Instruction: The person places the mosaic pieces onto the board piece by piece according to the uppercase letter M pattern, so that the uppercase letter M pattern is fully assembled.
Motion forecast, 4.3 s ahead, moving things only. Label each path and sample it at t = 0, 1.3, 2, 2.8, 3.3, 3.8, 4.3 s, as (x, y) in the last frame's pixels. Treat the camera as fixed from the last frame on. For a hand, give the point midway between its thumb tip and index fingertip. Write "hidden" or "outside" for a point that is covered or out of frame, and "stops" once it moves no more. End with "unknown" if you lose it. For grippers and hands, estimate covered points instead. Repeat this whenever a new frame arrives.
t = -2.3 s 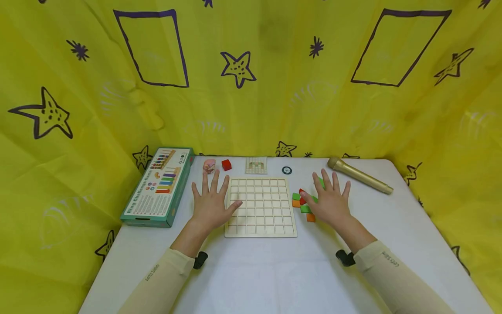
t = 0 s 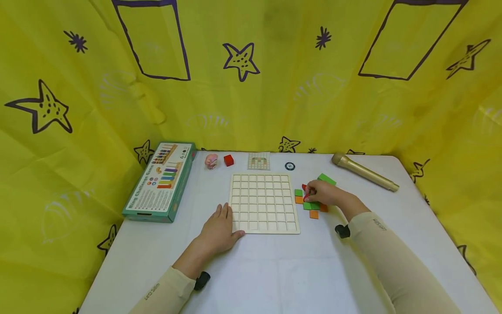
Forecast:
red quarter-circle mosaic piece: (307, 198) (270, 182) (254, 187) (245, 192) stops
right hand: (310, 199) (274, 181) (257, 185) (248, 190) (247, 192) (247, 193) (253, 182)

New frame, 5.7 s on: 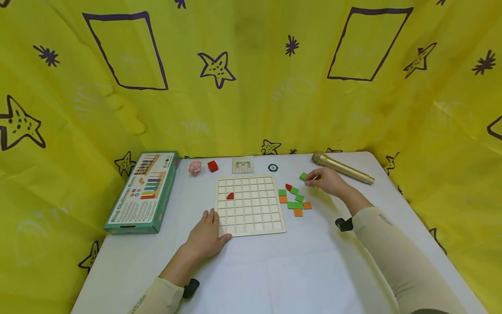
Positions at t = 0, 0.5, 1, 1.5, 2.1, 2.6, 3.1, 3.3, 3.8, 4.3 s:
green square mosaic piece: (300, 198) (300, 198) (299, 198) (299, 198) (299, 197) (296, 191) (289, 186) (283, 185) (271, 183) (260, 184)
right hand: (309, 182) (307, 193) (303, 197) (303, 198) (304, 196) (303, 190) (293, 184) (287, 183) (275, 182) (263, 183)

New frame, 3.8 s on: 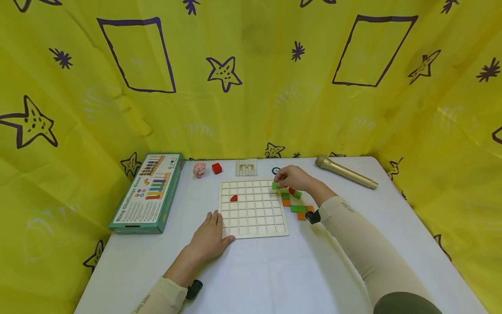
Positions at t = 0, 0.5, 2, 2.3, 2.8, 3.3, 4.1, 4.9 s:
green square mosaic piece: (275, 186) (264, 186) (245, 192) (244, 194) (242, 195) stops
right hand: (279, 185) (267, 186) (250, 192) (248, 193) (246, 195) stops

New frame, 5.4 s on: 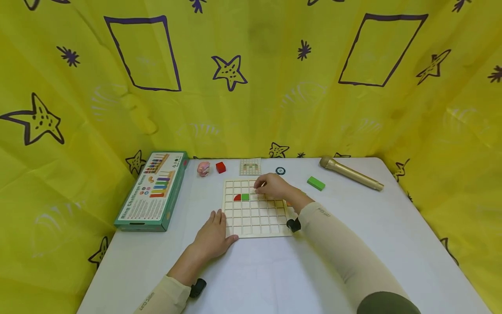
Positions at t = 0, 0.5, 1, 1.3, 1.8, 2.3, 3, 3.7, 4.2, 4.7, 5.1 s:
orange square mosaic piece: (314, 209) (314, 209) (314, 209) (314, 209) (314, 209) (314, 209) (314, 209) (315, 209) (315, 208) (313, 200) (310, 193)
right hand: (258, 191) (272, 184) (289, 184) (299, 185) (313, 193) (321, 201) (318, 209) (319, 210) (320, 207) (319, 198) (316, 192)

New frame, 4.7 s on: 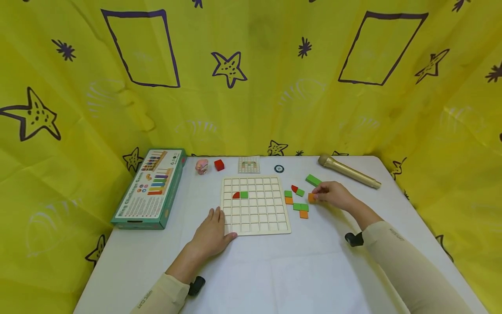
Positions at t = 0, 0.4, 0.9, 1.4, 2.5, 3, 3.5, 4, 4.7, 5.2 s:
orange square mosaic piece: (312, 198) (309, 191) (300, 187) (291, 187) (274, 189) (266, 189) (260, 192) (255, 193) stops
right hand: (318, 196) (315, 190) (305, 186) (296, 186) (279, 188) (271, 188) (264, 190) (259, 191) (256, 193) (256, 194)

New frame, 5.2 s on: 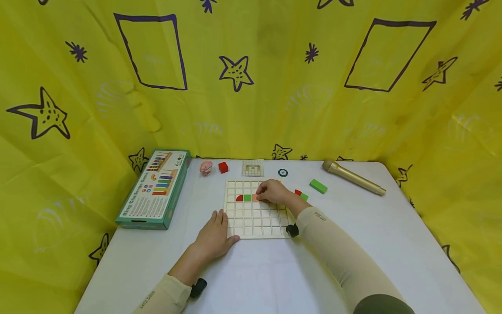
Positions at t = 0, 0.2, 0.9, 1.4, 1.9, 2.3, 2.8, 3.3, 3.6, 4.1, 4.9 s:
right hand: (259, 197) (260, 198) (262, 194) (278, 182) (298, 180) (308, 184) (313, 191) (311, 196) stops

